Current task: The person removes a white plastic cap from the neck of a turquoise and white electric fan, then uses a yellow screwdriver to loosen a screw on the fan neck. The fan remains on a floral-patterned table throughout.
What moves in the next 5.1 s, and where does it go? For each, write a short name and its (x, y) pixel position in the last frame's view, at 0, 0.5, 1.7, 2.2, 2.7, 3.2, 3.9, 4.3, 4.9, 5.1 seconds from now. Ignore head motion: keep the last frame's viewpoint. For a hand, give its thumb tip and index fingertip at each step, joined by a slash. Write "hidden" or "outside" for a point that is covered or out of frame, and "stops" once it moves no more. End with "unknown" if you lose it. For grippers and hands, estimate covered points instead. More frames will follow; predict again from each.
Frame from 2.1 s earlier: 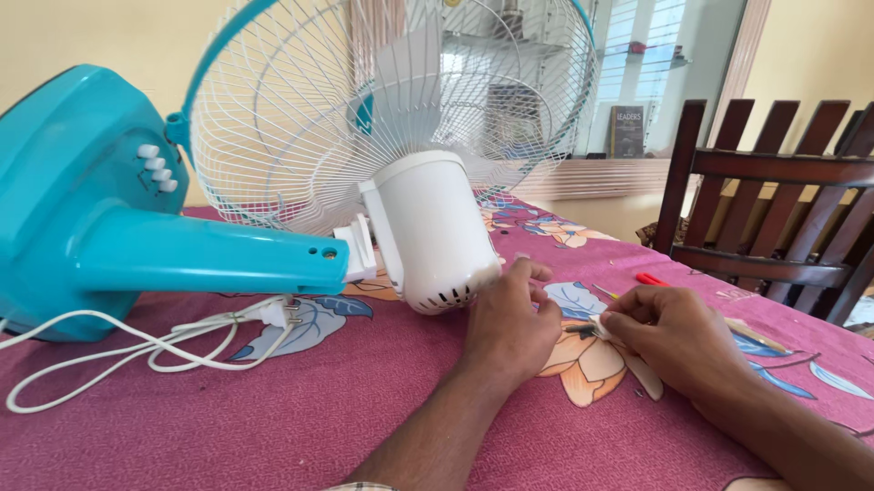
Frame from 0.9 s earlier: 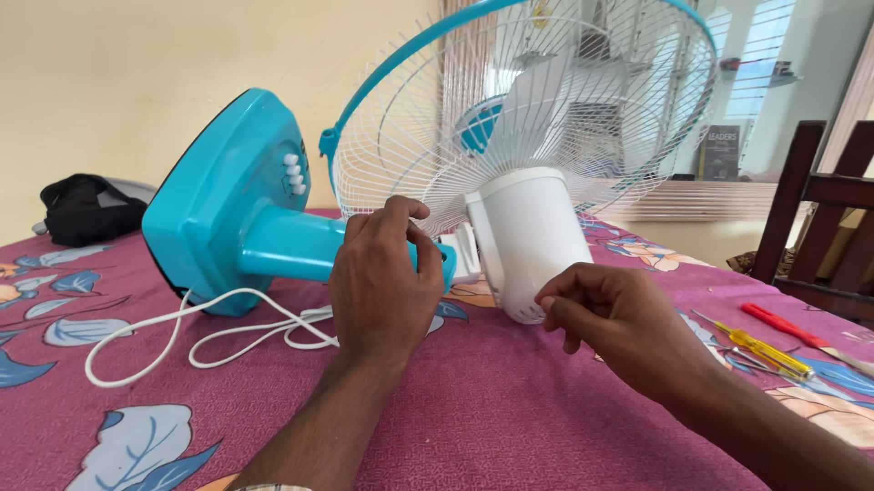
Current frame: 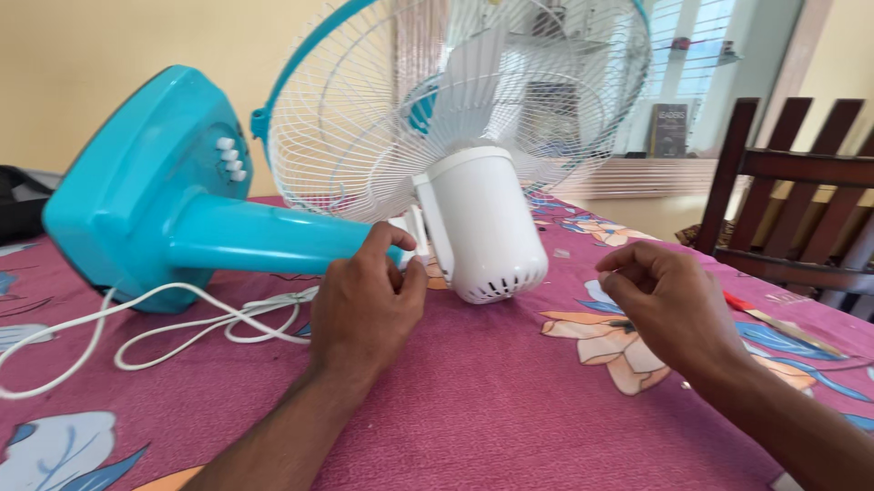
turquoise and white electric fan: (393, 195) (393, 195) (393, 195) (393, 195) (393, 194) (396, 189) (398, 183) (400, 183) (409, 181) (409, 180)
yellow screwdriver: (717, 303) (717, 303) (623, 236) (451, 248) (426, 250) (417, 256) (408, 266) (410, 260) (419, 258) (420, 255)
left hand: (421, 263)/(408, 248) (569, 261)/(567, 235) (521, 211)/(516, 185) (387, 296)/(363, 232) (371, 308)/(358, 242) (379, 302)/(351, 250) (385, 307)/(353, 248) (388, 298)/(354, 247) (397, 297)/(363, 247) (397, 296)/(374, 235)
right hand: (602, 280)/(607, 276) (688, 320)/(689, 302) (613, 245)/(601, 237) (501, 239)/(481, 242) (463, 248)/(461, 256) (459, 255)/(451, 277) (447, 264)/(444, 291) (454, 256)/(449, 276) (453, 255)/(447, 281) (457, 255)/(452, 273)

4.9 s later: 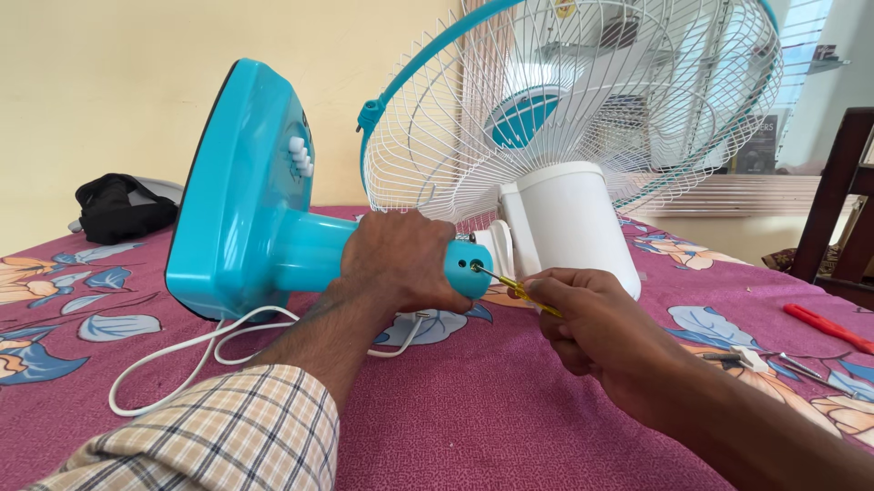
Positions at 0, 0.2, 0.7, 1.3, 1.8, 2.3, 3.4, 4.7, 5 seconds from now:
yellow screwdriver: (523, 289) (523, 286) (520, 288) (536, 282) (529, 285) (526, 284) (530, 249) (542, 275) (538, 275)
left hand: (466, 316)/(432, 264) (466, 315)/(443, 253) (377, 235)/(363, 255) (409, 227)/(418, 262) (430, 242)/(431, 253) (435, 242)/(432, 256) (435, 243)/(431, 253) (433, 243)/(429, 257) (436, 246)/(428, 261)
right hand: (527, 278)/(519, 304) (530, 278)/(523, 295) (531, 290)/(520, 304) (546, 288)/(542, 290) (542, 277)/(528, 296) (530, 271)/(523, 301) (513, 262)/(507, 251) (568, 260)/(558, 299) (557, 255)/(547, 305)

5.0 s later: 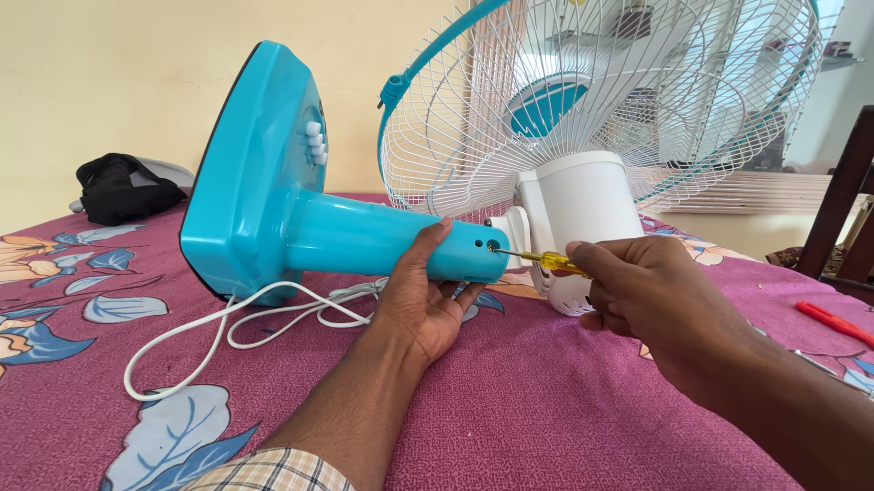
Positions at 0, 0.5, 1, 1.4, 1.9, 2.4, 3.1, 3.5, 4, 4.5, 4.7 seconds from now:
yellow screwdriver: (554, 261) (546, 246) (545, 247) (552, 219) (575, 222) (560, 247) (553, 225) (578, 223) (573, 247) (567, 236) (560, 233)
right hand: (575, 241)/(563, 292) (555, 231)/(562, 260) (546, 232)/(560, 254) (550, 226)/(554, 219) (608, 219)/(590, 235) (577, 227)/(565, 268) (562, 242)/(541, 222) (592, 228)/(591, 214) (589, 244)/(587, 247) (581, 220)/(575, 236) (571, 218)/(571, 235)

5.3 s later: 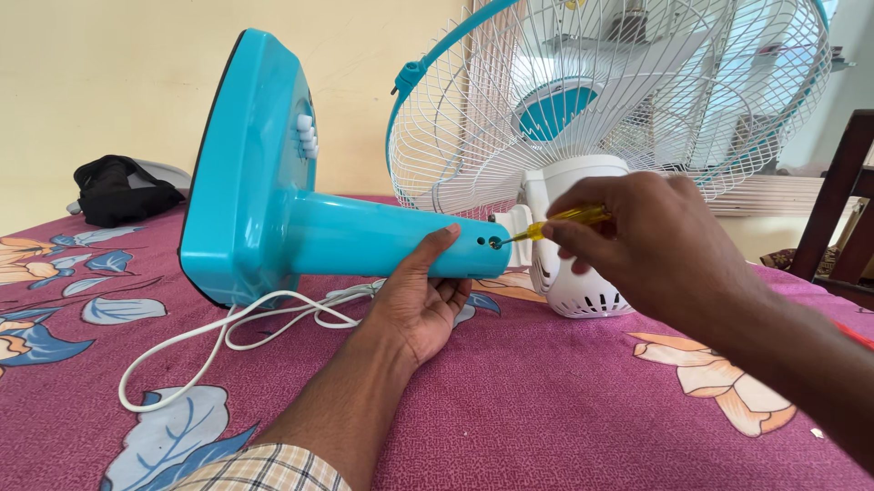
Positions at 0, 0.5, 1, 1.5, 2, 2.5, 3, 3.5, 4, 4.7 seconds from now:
yellow screwdriver: (553, 225) (582, 202) (561, 245) (561, 242) (553, 234) (553, 218) (551, 221) (587, 189) (569, 230) (561, 236)
right hand: (549, 231)/(556, 224) (600, 216)/(599, 201) (582, 231)/(571, 256) (575, 223)/(575, 252) (554, 211)/(559, 232) (554, 213)/(558, 224) (552, 236)/(530, 223) (607, 178)/(586, 197) (578, 236)/(576, 230) (571, 239)/(567, 238)

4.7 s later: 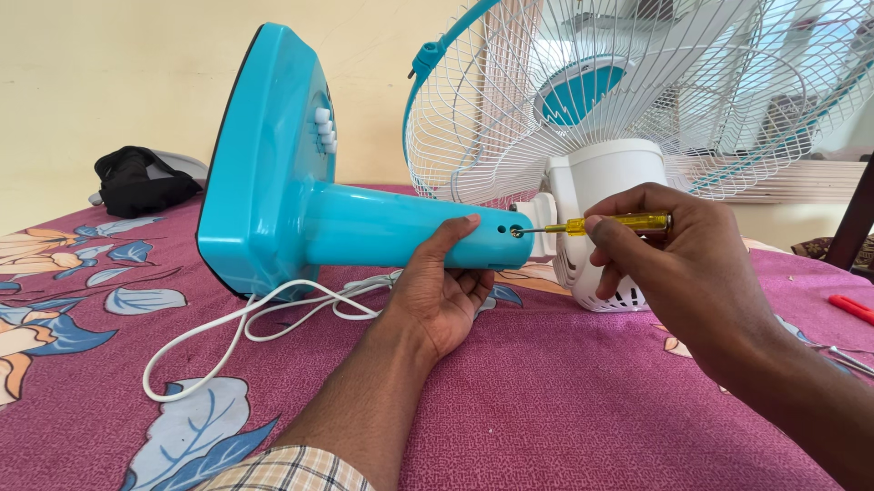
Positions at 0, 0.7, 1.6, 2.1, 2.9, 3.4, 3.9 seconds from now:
yellow screwdriver: (584, 226) (574, 235) (588, 183) (588, 229) (579, 210) (602, 195) (590, 229)
right hand: (596, 230)/(590, 228) (579, 239)/(578, 236) (616, 192)/(586, 174) (603, 215)/(593, 237) (600, 218)/(590, 212) (624, 199)/(612, 204) (609, 213)/(597, 243)

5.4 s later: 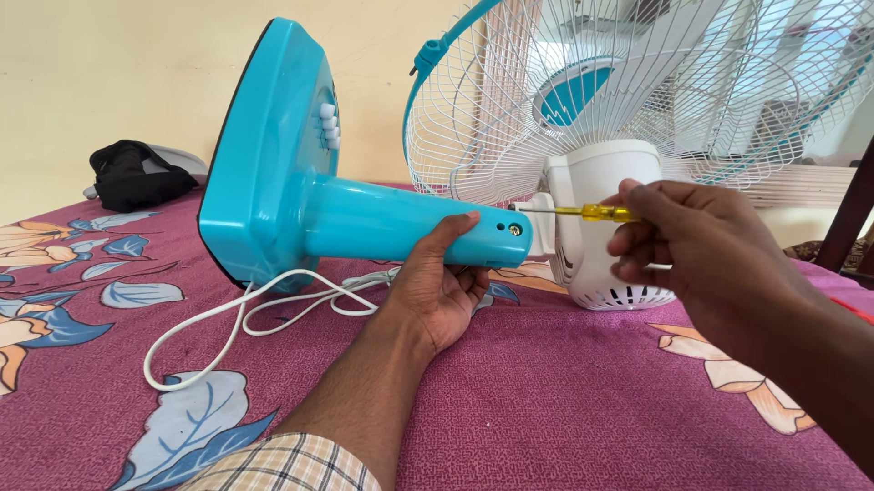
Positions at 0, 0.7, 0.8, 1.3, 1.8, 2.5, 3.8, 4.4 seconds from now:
yellow screwdriver: (595, 211) (592, 230) (591, 232) (582, 211) (604, 192) (586, 235) (602, 224) (587, 217)
right hand: (632, 192)/(608, 224) (616, 228)/(605, 241) (605, 233)/(600, 236) (592, 219)/(606, 212) (615, 219)/(609, 202) (598, 225)/(600, 257) (631, 207)/(615, 233) (601, 213)/(616, 213)

